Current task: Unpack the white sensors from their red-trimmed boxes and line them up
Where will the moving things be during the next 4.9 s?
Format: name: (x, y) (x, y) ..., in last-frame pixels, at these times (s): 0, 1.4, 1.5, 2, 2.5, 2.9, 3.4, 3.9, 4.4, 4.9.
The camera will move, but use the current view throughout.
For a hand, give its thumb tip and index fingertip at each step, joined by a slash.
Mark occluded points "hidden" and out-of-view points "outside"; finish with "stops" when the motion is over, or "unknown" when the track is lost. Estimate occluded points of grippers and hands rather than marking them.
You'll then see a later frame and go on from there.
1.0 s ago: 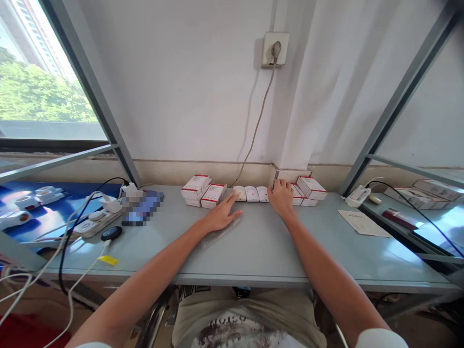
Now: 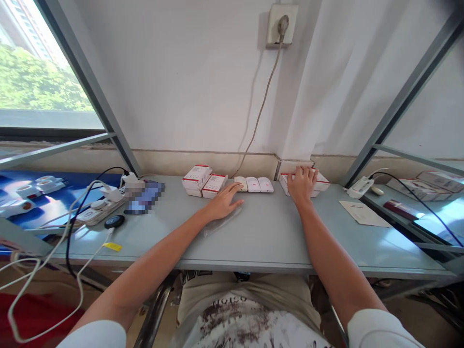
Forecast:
red-trimmed white box: (318, 178) (296, 166) (285, 164) (233, 187) (240, 194) (241, 197) (238, 190) (233, 189) stops
small metal knife: (314, 166) (307, 164) (307, 163) hidden hidden hidden hidden (270, 185) (271, 183) hidden
left hand: (243, 201)/(245, 186) (244, 197)/(245, 185) (243, 192)/(243, 185) (234, 178)/(234, 180) (242, 189)/(237, 183) (244, 193)/(240, 185) (239, 191)/(233, 180) (234, 186)/(229, 179) (236, 189)/(230, 179) (237, 192)/(232, 180)
right hand: (292, 174)/(295, 168) (293, 172)/(306, 165) (282, 171)/(295, 162) (244, 187)/(250, 168) (256, 173)/(255, 178) (249, 185)/(247, 187) (250, 178)/(251, 173) (249, 180)/(251, 173) (247, 179)/(245, 185) (248, 178)/(245, 179)

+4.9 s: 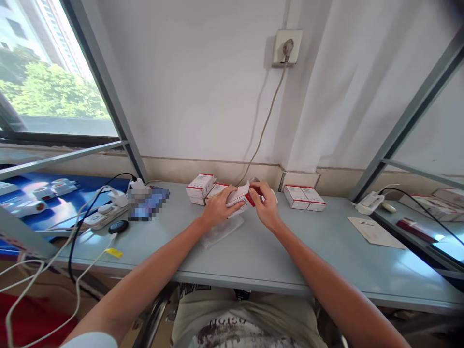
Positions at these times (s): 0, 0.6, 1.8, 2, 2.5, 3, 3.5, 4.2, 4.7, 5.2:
red-trimmed white box: (239, 197) (241, 200) (252, 201) (253, 200) (220, 182) stops
white sensor: hidden hidden (271, 190) (273, 189) (267, 192) (265, 193) (248, 192) (243, 201) (239, 195) (240, 194)
clear plastic bag: hidden hidden (273, 190) (274, 190) (267, 192) (265, 193) (248, 191) (243, 200) (242, 194) (242, 193)
left hand: (241, 202)/(236, 190) (241, 202)/(237, 190) (253, 218)/(250, 194) (250, 217)/(251, 194) (221, 186)/(214, 180) (222, 191)/(217, 184) (249, 208)/(245, 188) (242, 207)/(245, 192) (242, 202)/(240, 186) (242, 201)/(241, 185)
right hand: (252, 189)/(249, 190) (253, 188)/(252, 193) (276, 184)/(276, 190) (278, 187)/(278, 189) (281, 185)/(280, 190) (279, 184)/(279, 190) (256, 185)/(258, 192) (249, 192)/(253, 195) (253, 188)/(253, 196) (251, 191)/(250, 200)

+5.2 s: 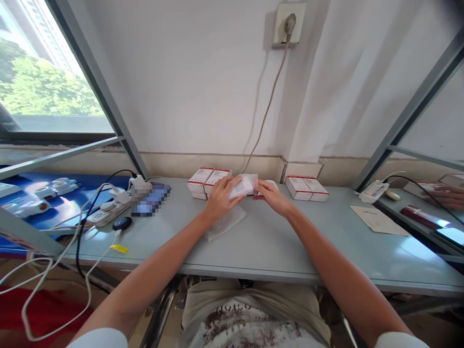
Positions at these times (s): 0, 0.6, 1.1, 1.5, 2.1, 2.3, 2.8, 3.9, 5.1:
white sensor: (242, 188) (241, 186) (276, 169) (277, 175) (271, 176) (269, 178) (260, 177) (269, 182) (250, 207)
clear plastic bag: (244, 186) (243, 185) (250, 177) (234, 216) (236, 208) (235, 208) (223, 228) stops
left hand: (244, 195)/(243, 178) (244, 193)/(238, 173) (236, 185)/(236, 171) (226, 222)/(222, 206) (238, 234)/(245, 214) (240, 237)/(245, 216) (245, 191)/(242, 175) (246, 203)/(247, 196) (234, 208)/(239, 215)
right hand: (253, 184)/(253, 193) (253, 183)/(253, 191) (282, 167)/(279, 176) (275, 168)/(272, 178) (273, 170)/(271, 181) (272, 170)/(270, 181) (269, 172)/(265, 180) (276, 174)/(276, 177) (247, 195)/(252, 194)

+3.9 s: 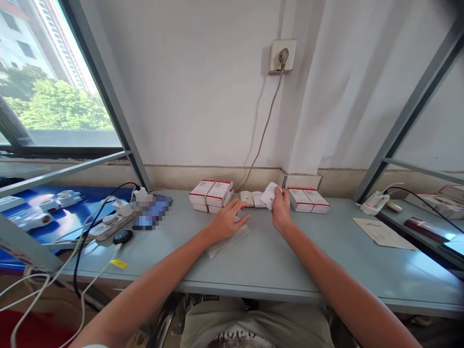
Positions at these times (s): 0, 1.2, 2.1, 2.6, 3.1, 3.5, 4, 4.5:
red-trimmed white box: (301, 199) (301, 199) (301, 199) (291, 197) (272, 196) (247, 196) (250, 204) (249, 202)
white sensor: (270, 194) (252, 220) stops
left hand: (248, 215)/(248, 208) (235, 220)/(241, 227) (236, 215)/(244, 216) (239, 214)/(246, 213) (248, 216)/(244, 195) (243, 206)/(237, 193) (237, 202)/(241, 198) (240, 205)/(240, 197)
right hand: (276, 186)/(276, 189) (248, 207)/(253, 206) (292, 194)/(300, 184) (293, 201)/(298, 193) unknown

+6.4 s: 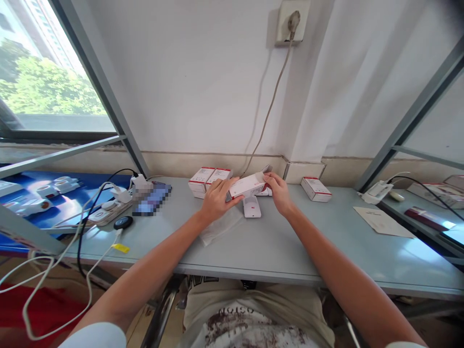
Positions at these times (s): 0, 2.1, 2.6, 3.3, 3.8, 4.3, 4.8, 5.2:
red-trimmed white box: (246, 187) hidden (206, 161) (202, 169) stops
white sensor: hidden (266, 179) (270, 175) (264, 178) (262, 178) (262, 178) (261, 179) (248, 185)
clear plastic bag: hidden (267, 179) (271, 175) (265, 178) (263, 178) (263, 178) (262, 179) (251, 184)
right hand: (264, 175)/(263, 180) (264, 173)/(266, 175) (278, 170)/(279, 176) (272, 172)/(274, 177) (270, 172)/(272, 177) (269, 172)/(272, 178) (269, 172)/(272, 177) (256, 178)/(259, 178)

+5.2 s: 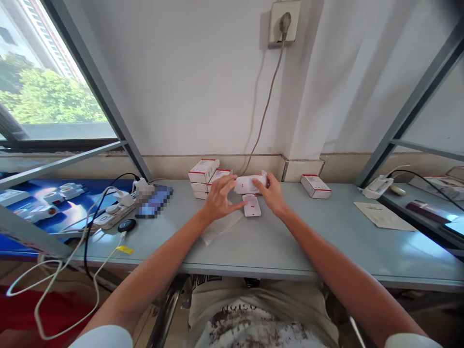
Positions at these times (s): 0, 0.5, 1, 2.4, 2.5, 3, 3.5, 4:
white sensor: (246, 185) (243, 190) (240, 188) (258, 174) stops
clear plastic bag: (249, 184) (244, 188) (243, 186) (226, 212) (226, 216) (228, 214) (232, 213) (233, 218)
left hand: (245, 202)/(234, 183) (247, 202)/(241, 180) (243, 199)/(239, 177) (223, 217)/(221, 200) (224, 225)/(219, 205) (225, 217)/(223, 200) (237, 229)/(242, 205) (237, 230)/(240, 208)
right hand: (253, 178)/(257, 178) (251, 179)/(249, 180) (253, 180)/(264, 180) (273, 167)/(274, 177) (273, 167)/(275, 177) (277, 166)/(276, 177) stops

